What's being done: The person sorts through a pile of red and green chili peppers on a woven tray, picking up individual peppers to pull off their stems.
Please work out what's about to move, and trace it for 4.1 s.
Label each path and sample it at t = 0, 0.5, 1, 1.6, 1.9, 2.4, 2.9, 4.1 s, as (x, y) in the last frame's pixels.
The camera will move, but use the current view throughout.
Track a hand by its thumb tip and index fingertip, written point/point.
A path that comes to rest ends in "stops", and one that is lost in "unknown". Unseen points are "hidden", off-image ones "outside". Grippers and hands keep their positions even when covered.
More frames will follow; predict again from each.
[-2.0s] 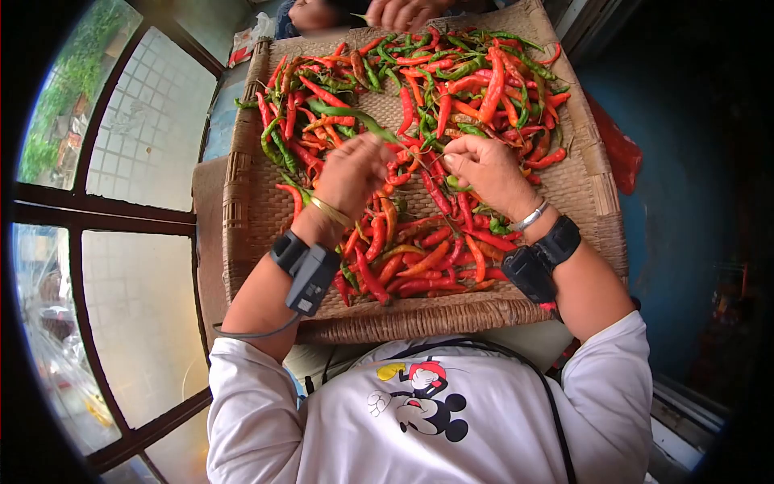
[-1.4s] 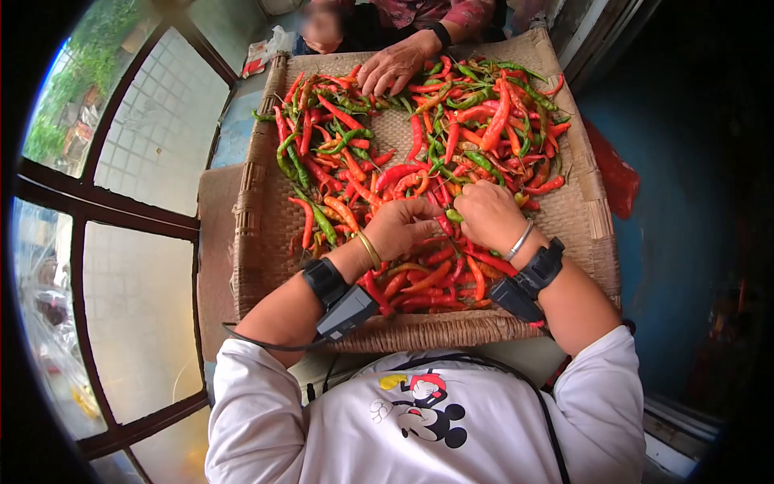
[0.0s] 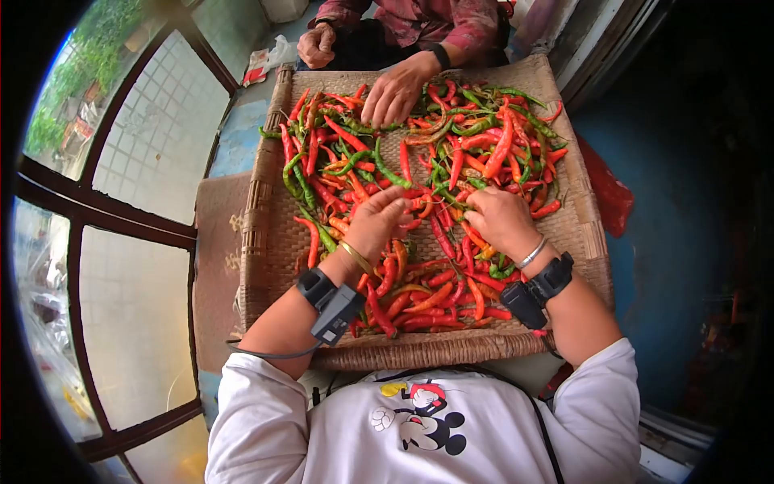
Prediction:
thick light green chili pepper: hidden hidden (455, 211) (444, 207) (420, 210) (430, 219) (371, 123) hidden
left hand: (396, 195)/(404, 190) (429, 241)/(432, 238) (430, 240)/(433, 237) (441, 240)/(446, 239) (445, 236)/(451, 239) (447, 255)/(448, 254) (398, 185)/(400, 180) (411, 189)/(423, 199)
right hand: (469, 213)/(473, 205) (468, 214)/(469, 210) (472, 221)/(478, 219) (452, 215)/(468, 227) (430, 226)/(433, 231) (432, 223)/(439, 237) (489, 163)/(494, 166) (498, 166)/(492, 145)

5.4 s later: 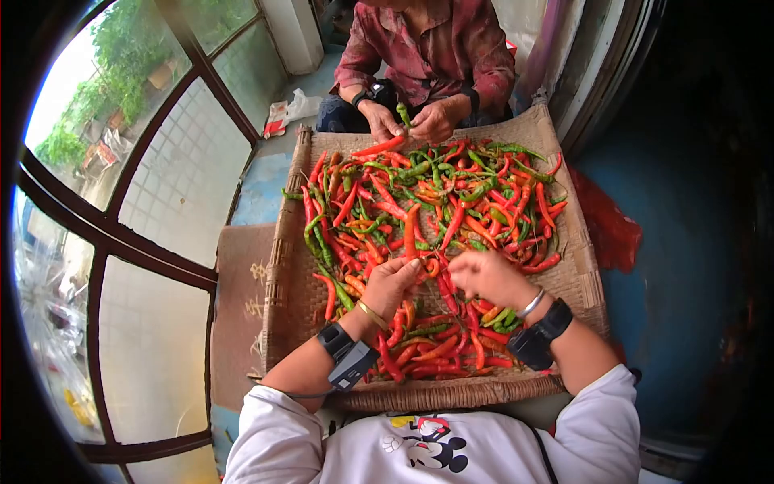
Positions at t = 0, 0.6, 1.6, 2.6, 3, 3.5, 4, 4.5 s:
left hand: (415, 259)/(421, 267) (426, 277)/(432, 270) (440, 293)/(447, 305) (443, 297)/(450, 295) (448, 302)/(452, 278) (455, 320)/(461, 313) (410, 262)/(414, 250) (445, 302)/(450, 300)
right hand: (451, 277)/(451, 274) (507, 309)/(509, 310) (480, 299)/(486, 297) (507, 244)/(507, 239) (455, 305)/(467, 301) (486, 258)/(470, 276) (489, 271)/(490, 242) (482, 270)/(482, 245)

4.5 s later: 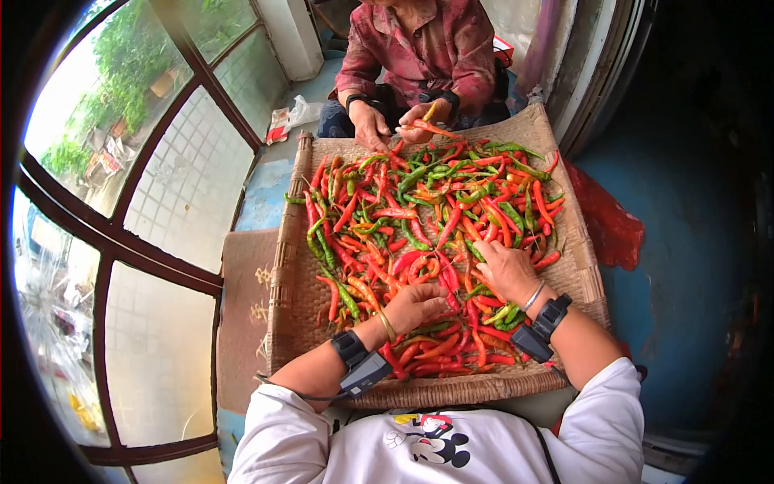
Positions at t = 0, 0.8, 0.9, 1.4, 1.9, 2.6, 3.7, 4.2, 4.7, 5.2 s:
bent green chili pepper: hidden (443, 299) (459, 304) (454, 275) hidden hidden hidden hidden hidden hidden
left hand: (445, 300)/(450, 298) (448, 303)/(454, 279) (453, 306)/(458, 290) (444, 289)/(453, 277) (376, 234)/(371, 216) (339, 250)/(331, 235) (453, 324)/(456, 299) (450, 319)/(448, 325) (425, 278)/(429, 273) (443, 300)/(448, 295)
right hand: (482, 268)/(481, 244) (458, 313)/(450, 305) (461, 301)/(453, 295) (441, 312)/(432, 310) (466, 286)/(472, 279) (486, 300)/(488, 290) (465, 286)/(468, 288) (488, 250)/(480, 263) (483, 298)/(487, 289) (470, 298)/(461, 282)

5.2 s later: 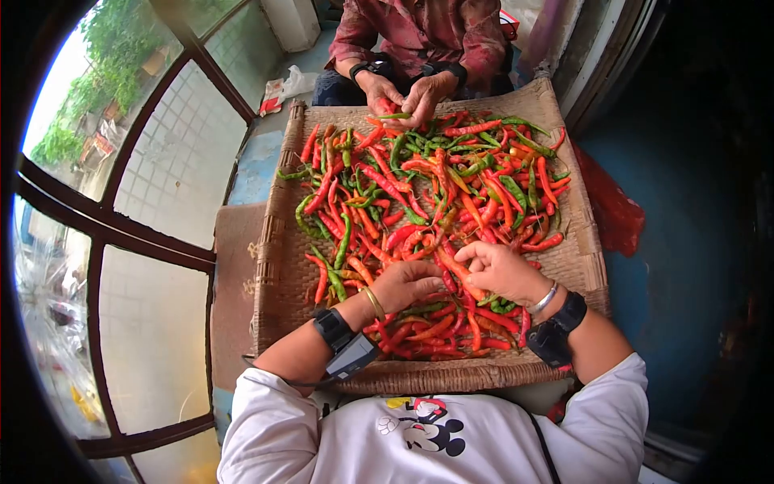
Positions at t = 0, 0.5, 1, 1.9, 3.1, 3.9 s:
bright green chili pepper: hidden hidden hidden (470, 231) (401, 202) (401, 202)
left hand: (438, 281)/(444, 275) (454, 291)/(458, 289) (399, 228)/(401, 215) (433, 259)/(436, 237) (427, 258)/(438, 254) (380, 220)/(391, 219)
right hand: (466, 280)/(458, 262) (452, 277)/(451, 272) (528, 204)/(532, 183) (491, 242)/(493, 237) (485, 238)/(484, 219) (511, 279)/(509, 271)

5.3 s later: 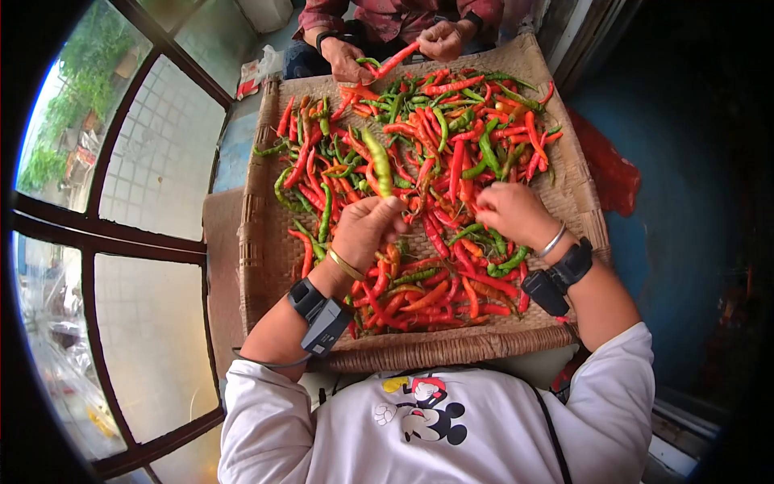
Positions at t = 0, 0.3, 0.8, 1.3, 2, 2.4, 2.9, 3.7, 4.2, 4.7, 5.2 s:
pale yellow-green chili pepper: (379, 163) (375, 184) (395, 180) (395, 180) (395, 180) (395, 180) (395, 180) (395, 180) (395, 180) hidden hidden
small green chili pepper: (466, 232) (466, 232) (464, 240) (434, 261) hidden hidden hidden hidden hidden hidden hidden
long hooked green chili pepper: hidden hidden hidden hidden (449, 223) (409, 165) (362, 158) (362, 158) hidden hidden hidden
wrinkled green chili pepper: hidden hidden hidden hidden hidden hidden (475, 180) (433, 226) (361, 164) (358, 202) (358, 202)
plump orange-red chili pepper: hidden hidden hidden hidden hidden hidden hidden (432, 195) (432, 195) (418, 240) (373, 173)
left hand: (392, 199)/(403, 208) (401, 209)/(405, 198) (436, 255)/(444, 246) (449, 278)/(453, 263) (447, 270)/(455, 260) (400, 210)/(405, 213) (413, 222)/(421, 223) (435, 251)/(443, 241) (367, 180)/(376, 171) (415, 235)/(410, 215) (363, 180)/(367, 187)
right hand: (477, 216)/(481, 204) (479, 239)/(477, 223) (477, 241)/(482, 232) (456, 251)/(463, 252) (467, 209)/(455, 209) (474, 194)/(470, 167) (491, 187)/(484, 169) (442, 238)/(439, 230) (467, 201)/(463, 203) (441, 253)/(436, 255) (462, 206)/(466, 202)

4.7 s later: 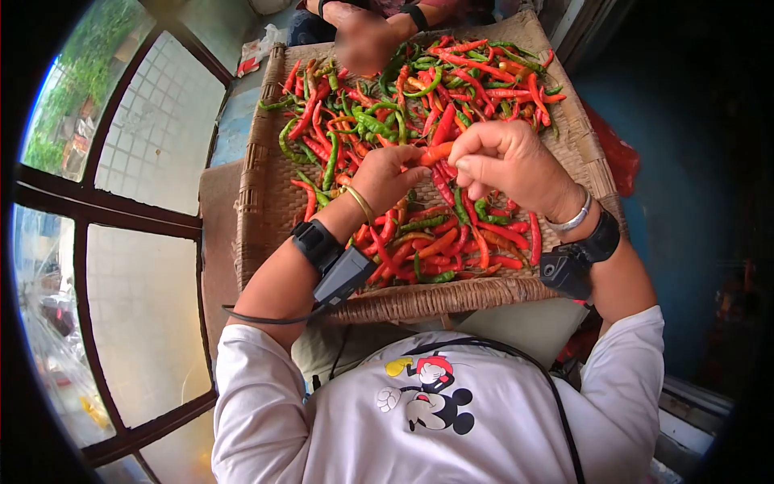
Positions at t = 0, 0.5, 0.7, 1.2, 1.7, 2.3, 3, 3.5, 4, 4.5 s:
plump orange-red chili pepper: (435, 154) (387, 100) hidden hidden hidden hidden hidden hidden hidden hidden
short light green chili pepper: (472, 163) (472, 163) (463, 162) (439, 173) hidden hidden hidden hidden hidden hidden
olive yellow-green chili pepper: hidden (402, 189) (402, 189) (402, 189) (402, 189) (409, 180) (402, 139) (408, 139) stops
slim orange-red chili pepper: hidden hidden hidden hidden hidden hidden hidden hidden (455, 166) (438, 187)
left hand: (425, 173)/(419, 155) (374, 114)/(377, 122) (360, 114)/(372, 112) (427, 178)/(430, 159) (397, 147)/(402, 141) (392, 185)/(398, 169) (406, 168)/(399, 171) (435, 192)/(440, 170) (380, 131)/(361, 113) (437, 204)/(432, 204)
right hand: (460, 165)/(454, 167) (472, 143)/(476, 142) (471, 180)/(479, 164) (449, 171)/(450, 179) (462, 180)/(469, 172) (443, 192)/(445, 184) (462, 188)/(468, 187) (444, 175)/(448, 191) (469, 182)/(450, 169) (445, 189)/(446, 182)

